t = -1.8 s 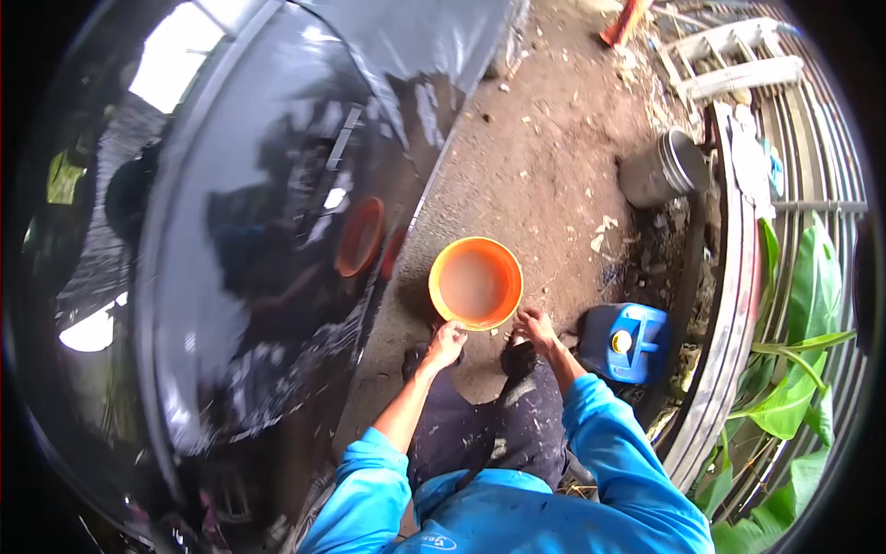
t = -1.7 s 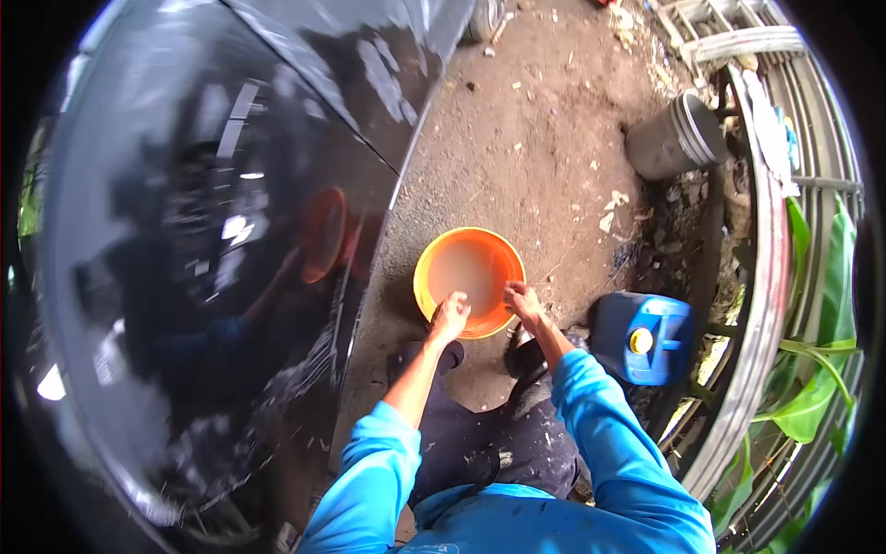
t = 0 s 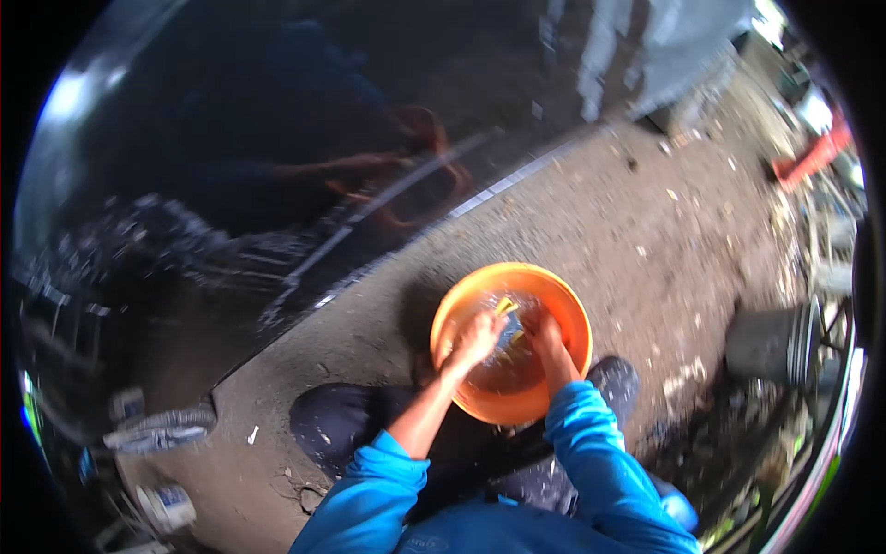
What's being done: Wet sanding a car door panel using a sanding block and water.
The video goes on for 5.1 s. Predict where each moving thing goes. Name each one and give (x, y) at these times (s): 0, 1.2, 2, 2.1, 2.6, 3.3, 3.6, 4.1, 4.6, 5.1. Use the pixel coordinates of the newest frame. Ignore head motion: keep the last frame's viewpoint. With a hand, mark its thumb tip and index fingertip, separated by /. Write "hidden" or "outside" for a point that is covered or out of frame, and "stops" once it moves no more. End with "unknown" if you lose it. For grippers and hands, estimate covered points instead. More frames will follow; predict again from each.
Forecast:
yellow sanding block wrapped in grey sandpaper: (508, 323) (76, 232) (116, 284) (121, 299) (104, 286) (78, 283) (83, 183) (76, 148) (59, 224) (63, 342)
left hand: (504, 319)/(494, 325) (122, 254)/(74, 205) (155, 301)/(122, 268) (165, 296)/(123, 274) (147, 295)/(102, 269) (98, 289)/(55, 273) (112, 218)/(70, 169) (99, 167)/(60, 127) (96, 196)/(49, 193) (65, 363)/(50, 327)

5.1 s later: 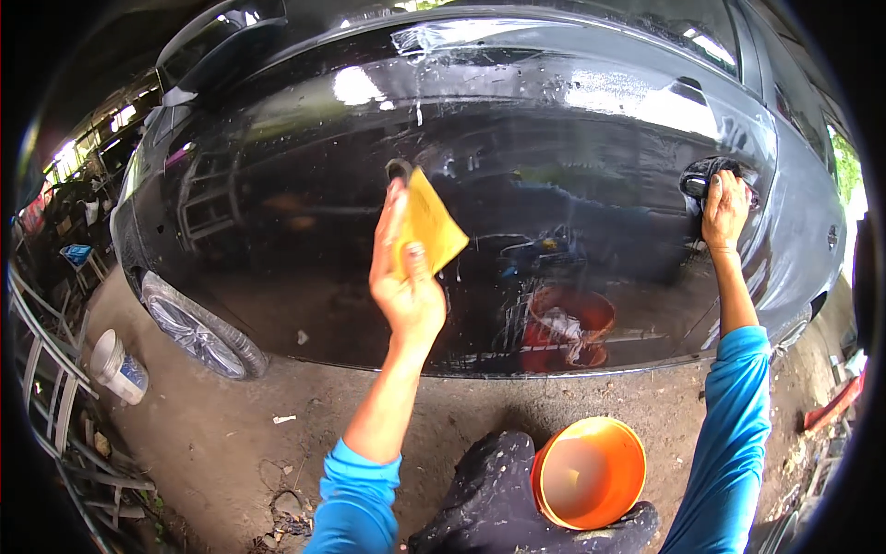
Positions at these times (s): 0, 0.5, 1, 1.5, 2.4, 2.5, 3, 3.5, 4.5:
yellow sanding block wrapped in grey sandpaper: (425, 226) (496, 368) (515, 368) (476, 198) (502, 170) (402, 176) (397, 173) (529, 220) (601, 216)
left hand: (415, 238)/(401, 194) (468, 352)/(493, 355) (513, 384)/(515, 371) (450, 216)/(493, 175) (489, 187)/(508, 134) (423, 183)/(405, 141) (426, 185)/(403, 143) (534, 260)/(547, 199) (584, 253)/(616, 205)
right hand: (714, 176)/(714, 175) (525, 391)/(525, 381) (541, 369)/(546, 358) (690, 171)/(698, 174) (701, 167)/(704, 189) (699, 162)/(701, 183) (703, 162)/(704, 181) (701, 160)/(701, 180) (696, 159)/(697, 179)

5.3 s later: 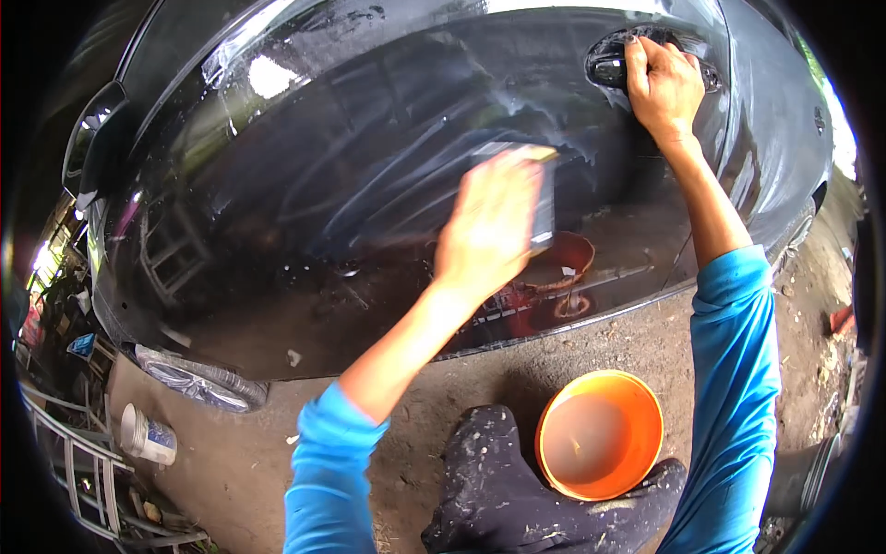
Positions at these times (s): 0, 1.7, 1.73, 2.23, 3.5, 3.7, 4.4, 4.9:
yellow sanding block wrapped in grey sandpaper: (519, 197) (542, 189) (548, 187) (552, 193) (569, 180) (564, 286) (352, 439) (278, 230)
left hand: (523, 219)/(530, 168) (541, 220)/(546, 159) (535, 225)/(543, 167) (524, 223)/(541, 171) (568, 214)/(582, 157) (549, 327)/(591, 291) (332, 441)/(333, 423) (326, 255)/(295, 206)
right hand: (630, 39)/(639, 58) (612, 37)/(620, 53) (618, 42)/(625, 56) (621, 45)/(631, 60) (620, 37)/(626, 50) (652, 62)/(655, 53) (615, 460)/(605, 456) (576, 295)/(572, 287)

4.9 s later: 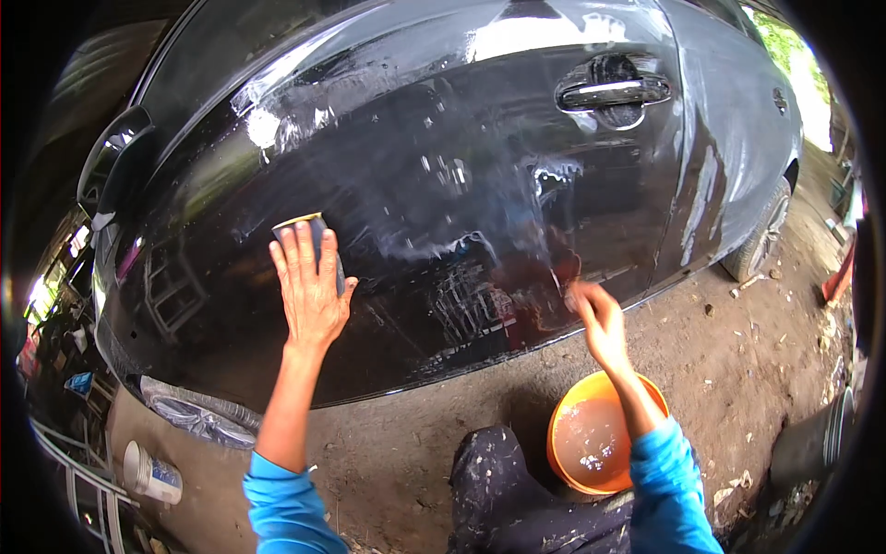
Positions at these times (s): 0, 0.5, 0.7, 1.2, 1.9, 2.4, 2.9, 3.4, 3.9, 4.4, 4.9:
yellow sanding block wrapped in grey sandpaper: (310, 249) (483, 188) (340, 263) (341, 248) (527, 155) (501, 191) (532, 207) (535, 229) (513, 218) (505, 235) (599, 400)
left hand: (354, 273)/(326, 228) (499, 237)/(509, 176) (385, 285)/(349, 241) (384, 275)/(354, 226) (536, 204)/(558, 147) (510, 239)/(530, 183) (538, 250)/(561, 200) (542, 267)/(562, 222) (495, 270)/(516, 219) (493, 241)/(511, 202) (587, 402)/(575, 395)
right hand: (580, 299)/(575, 292) (652, 391)/(659, 399) (648, 391)/(655, 400) (649, 390)/(653, 399) (646, 389)/(652, 397) (646, 389)/(651, 397) (647, 390)/(652, 397) (647, 390)/(653, 398) (648, 386)/(653, 394) (643, 387)/(648, 386) (601, 409)/(594, 398)

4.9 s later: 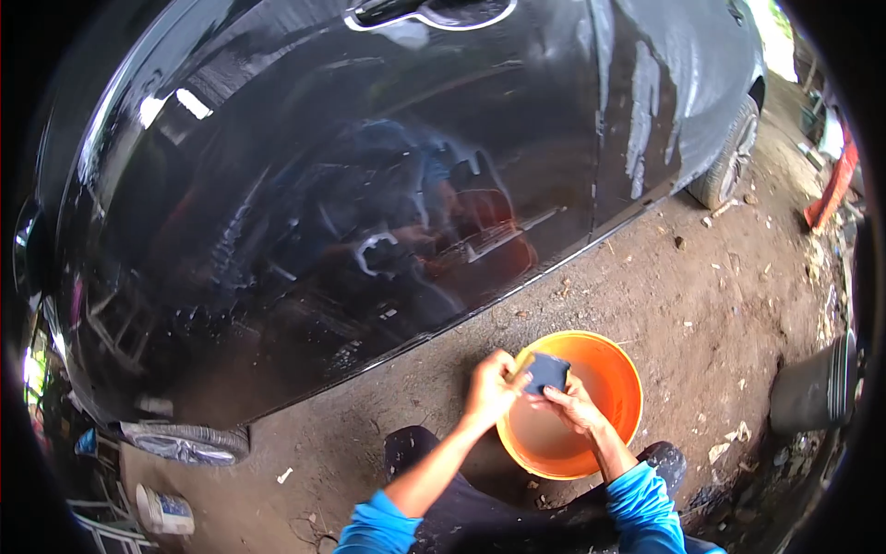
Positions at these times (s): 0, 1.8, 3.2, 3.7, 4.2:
yellow sanding block wrapped in grey sandpaper: (545, 374) (583, 212) (547, 241) (545, 260) (577, 243)
left hand: (530, 379)/(514, 372) (195, 101)/(195, 65) unknown
right hand: (548, 384)/(540, 370) (574, 197)/(602, 203) (512, 239)/(553, 235) (524, 255)/(559, 250) (548, 241)/(581, 238)

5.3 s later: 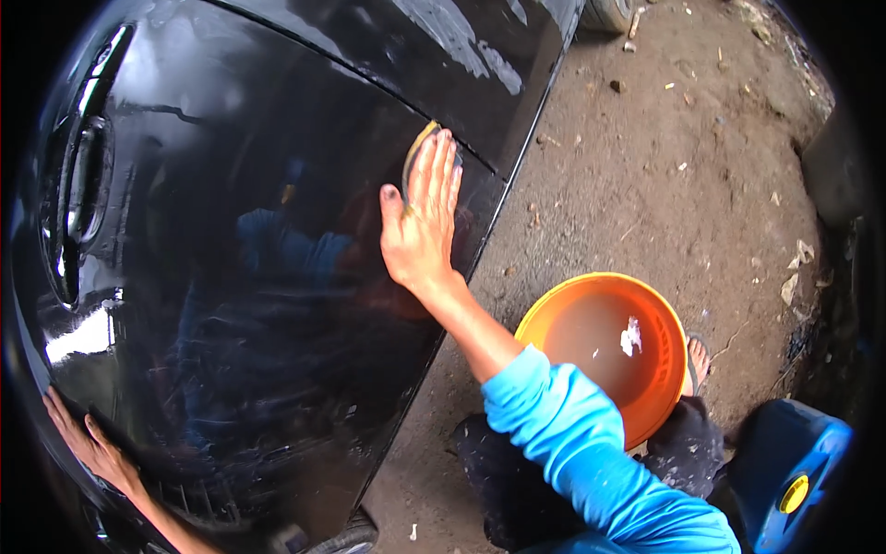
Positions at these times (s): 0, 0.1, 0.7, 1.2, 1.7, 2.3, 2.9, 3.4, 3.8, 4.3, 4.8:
yellow sanding block wrapped in grey sandpaper: (426, 162) (402, 220) (400, 196) (392, 161) (396, 154) (386, 253) (432, 174) (437, 334) (312, 471) (198, 545) (181, 486)
right hand: (379, 198)/(429, 148) (363, 258)/(408, 201) (358, 245)/(406, 187) (345, 208)/(401, 148) (344, 199)/(401, 138) (340, 300)/(384, 238) (387, 218)/(433, 167) (440, 346)/(430, 313) (294, 456)/(286, 426) (63, 205)/(63, 186) (93, 139)/(117, 113)

